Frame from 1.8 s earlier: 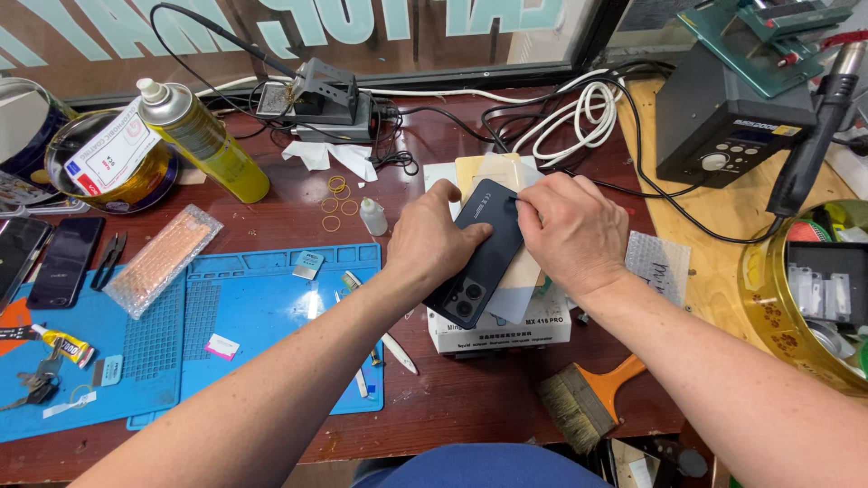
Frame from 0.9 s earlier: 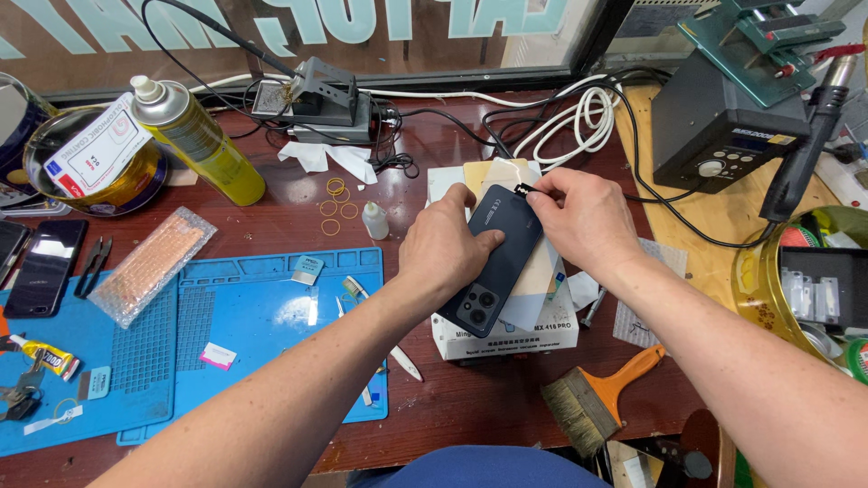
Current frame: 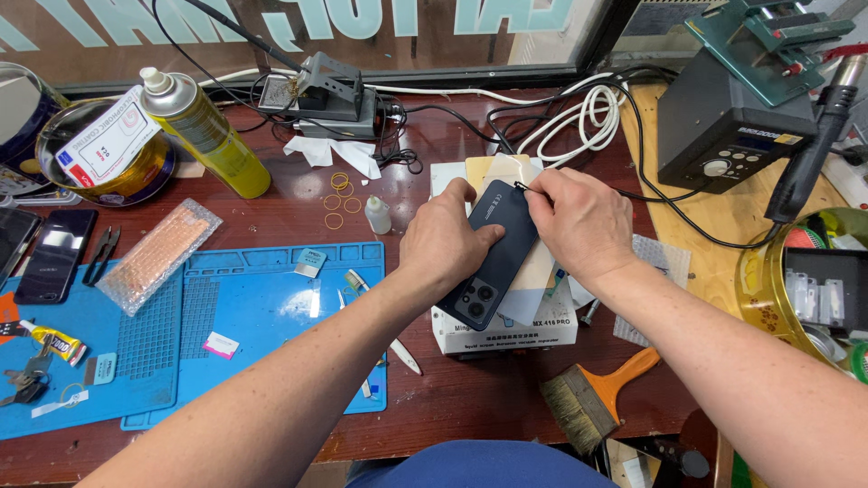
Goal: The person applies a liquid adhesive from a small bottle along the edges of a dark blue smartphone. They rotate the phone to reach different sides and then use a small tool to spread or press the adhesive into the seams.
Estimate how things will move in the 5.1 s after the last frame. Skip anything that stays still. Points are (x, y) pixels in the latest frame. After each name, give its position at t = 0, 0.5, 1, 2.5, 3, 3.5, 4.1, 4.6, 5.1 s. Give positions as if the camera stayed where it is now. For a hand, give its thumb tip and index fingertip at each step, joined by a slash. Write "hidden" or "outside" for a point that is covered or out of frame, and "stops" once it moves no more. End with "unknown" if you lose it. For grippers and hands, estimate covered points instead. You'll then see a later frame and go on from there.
right hand: (529, 194)/(539, 196) (526, 198)/(532, 200) (525, 197)/(530, 198) (546, 200)/(543, 194) (541, 206)/(542, 202) (534, 203)/(536, 203) stops

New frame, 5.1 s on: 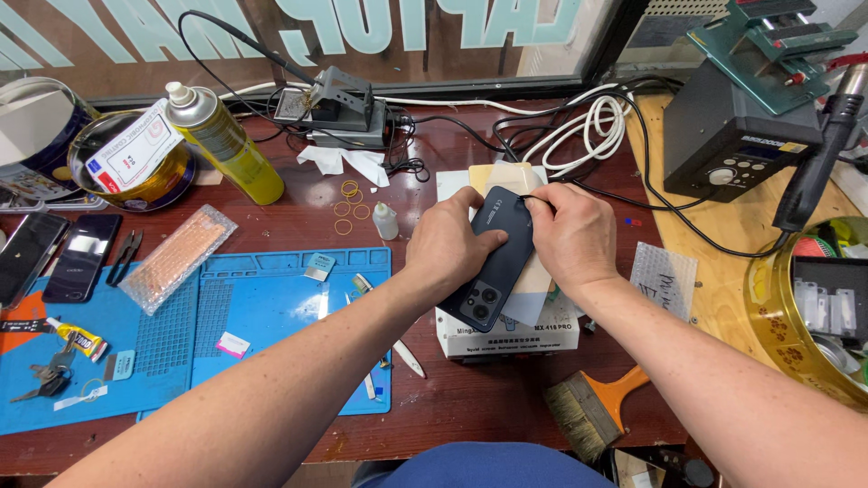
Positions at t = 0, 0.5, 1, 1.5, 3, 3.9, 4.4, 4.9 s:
dark blue Redmi smartphone: (491, 258) (493, 258) (493, 257) (493, 256) (493, 256) (490, 243) (486, 242) (496, 240)
small dark razor blade: (523, 198) (529, 192) (550, 186) (540, 196) (539, 194) (586, 240) (522, 207) (561, 178)
left hand: (503, 239)/(476, 205) (504, 239)/(477, 205) (503, 240)/(476, 204) (503, 238)/(476, 204) (499, 239)/(466, 203) (459, 231)/(452, 228) (466, 219)/(452, 218) (468, 230)/(451, 222)
right hand: (531, 200)/(535, 199) (533, 195)/(537, 196) (556, 193)/(559, 192) (547, 204)/(548, 197) (547, 200)/(549, 200) (587, 246)/(583, 252) (530, 215)/(529, 207) (568, 185)/(575, 183)

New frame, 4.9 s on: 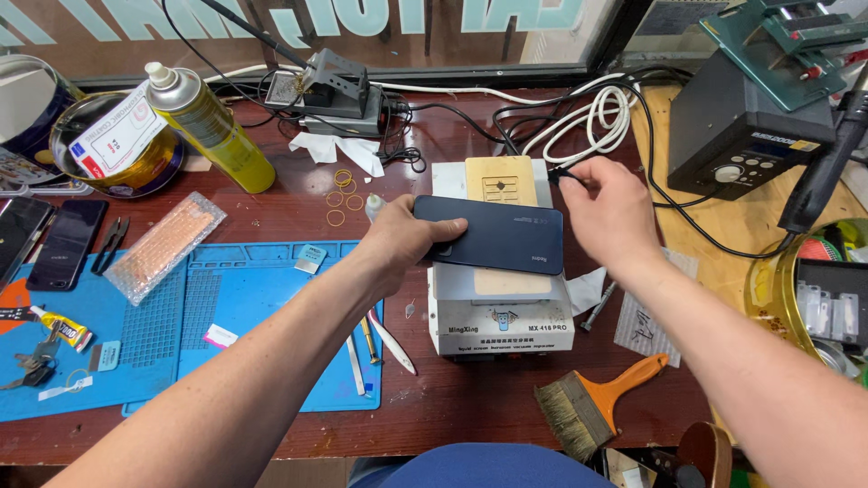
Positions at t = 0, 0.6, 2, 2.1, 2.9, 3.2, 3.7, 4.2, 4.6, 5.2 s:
dark blue Redmi smartphone: (488, 236) (468, 182) (425, 137) (450, 159) (487, 232) (480, 228) (485, 228) stops
small dark razor blade: (557, 174) (606, 168) (555, 213) (555, 238) (500, 201) (494, 197) (496, 192) (478, 191) (472, 184) (468, 196)
translucent silicone sheet: (496, 275) (578, 210) (500, 216) (503, 228) (505, 221) stops
left hand: (460, 225)/(443, 216) (393, 151)/(397, 163) (352, 145)/(363, 151) (379, 155)/(388, 163) (442, 207)/(431, 215) (457, 202)/(459, 207) (466, 201)/(463, 205) stops
right hand: (564, 180)/(571, 179) (602, 167)/(599, 167) (550, 223)/(552, 223) (548, 249)/(550, 246) (513, 207)/(513, 197) (509, 203)/(507, 194) (510, 197)/(511, 190) (491, 193)/(495, 190) (480, 187)/(486, 181) (480, 200)/(485, 199)

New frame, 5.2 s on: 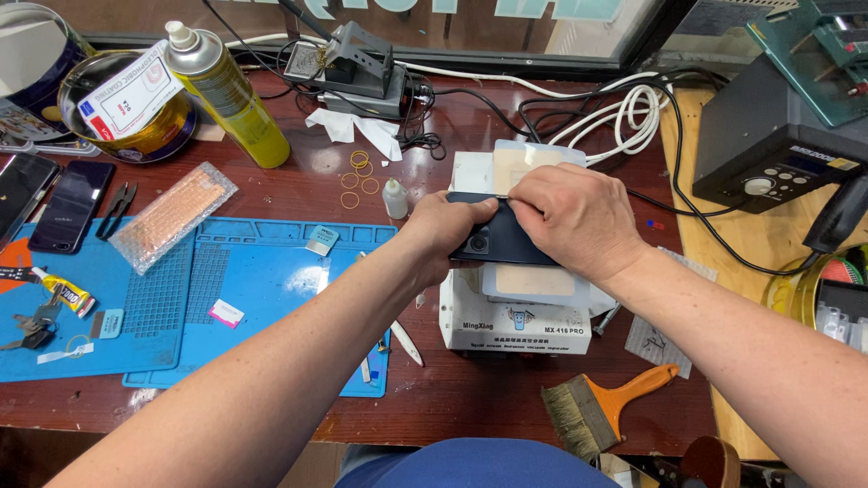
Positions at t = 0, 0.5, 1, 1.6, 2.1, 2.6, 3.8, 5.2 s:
small dark razor blade: (503, 198) (501, 198) (503, 188) (501, 197) (507, 171) (545, 149) (509, 188) (508, 194)
right hand: (516, 203)/(522, 202) (512, 200)/(516, 199) (515, 193)/(517, 192) (511, 195)/(514, 195) (515, 178)/(518, 174) (548, 159)/(547, 168) (517, 191)/(520, 186) (519, 193)/(518, 189)

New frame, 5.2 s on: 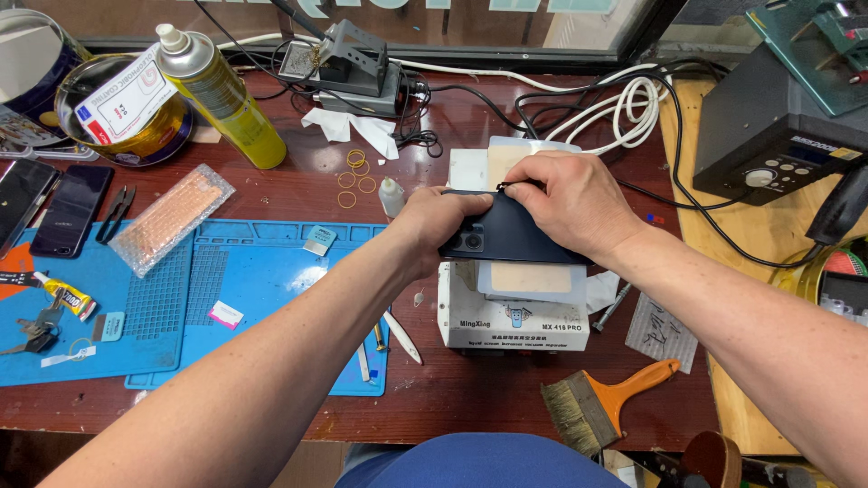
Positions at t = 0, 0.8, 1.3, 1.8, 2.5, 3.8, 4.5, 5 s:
small dark razor blade: (503, 187) (514, 173) (544, 187) (571, 172) (570, 184) (573, 196) (583, 186) (582, 190)
right hand: (513, 187)/(513, 182) (519, 178)/(519, 170) (557, 193)/(554, 180) (580, 179)/(576, 167) (582, 189)/(582, 182) (584, 200)/(581, 192) (594, 192)/(590, 186) (595, 195)/(592, 189)

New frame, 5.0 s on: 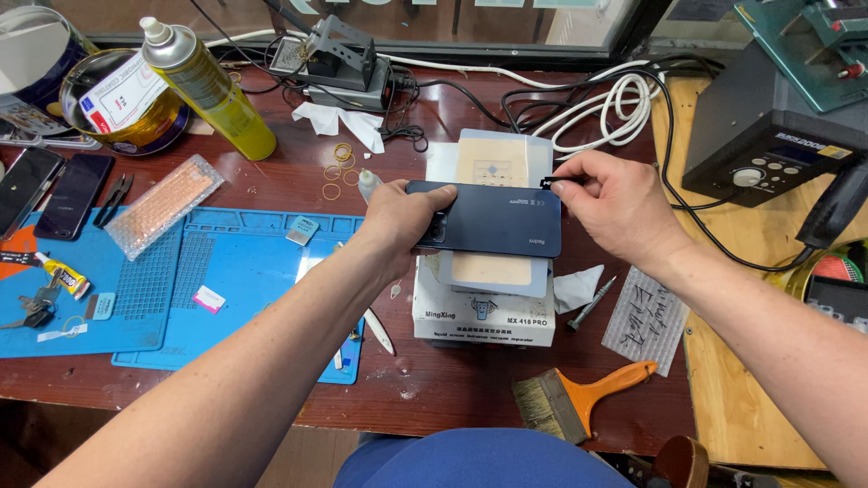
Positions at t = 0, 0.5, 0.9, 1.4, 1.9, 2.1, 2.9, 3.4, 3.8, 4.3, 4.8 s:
small dark razor blade: (548, 183) (548, 183) (545, 194) (566, 158) (551, 166) (595, 151) (545, 190) (545, 189) (537, 190) (540, 188) (535, 183)
left hand: (451, 189)/(442, 196) (451, 189)/(441, 197) (451, 188)/(442, 197) (452, 176)/(401, 147) (536, 168)/(538, 170) (471, 173)/(454, 166) (466, 201)/(434, 194) stops
right hand: (559, 188)/(558, 182) (556, 187)/(557, 178) (557, 196)/(552, 187) (576, 163)/(581, 139) (576, 143)/(567, 140) (608, 127)/(602, 125) (557, 196)/(548, 185) (557, 191)/(551, 178) (555, 196)/(549, 184) (551, 192)/(547, 181) (548, 188)/(547, 178)

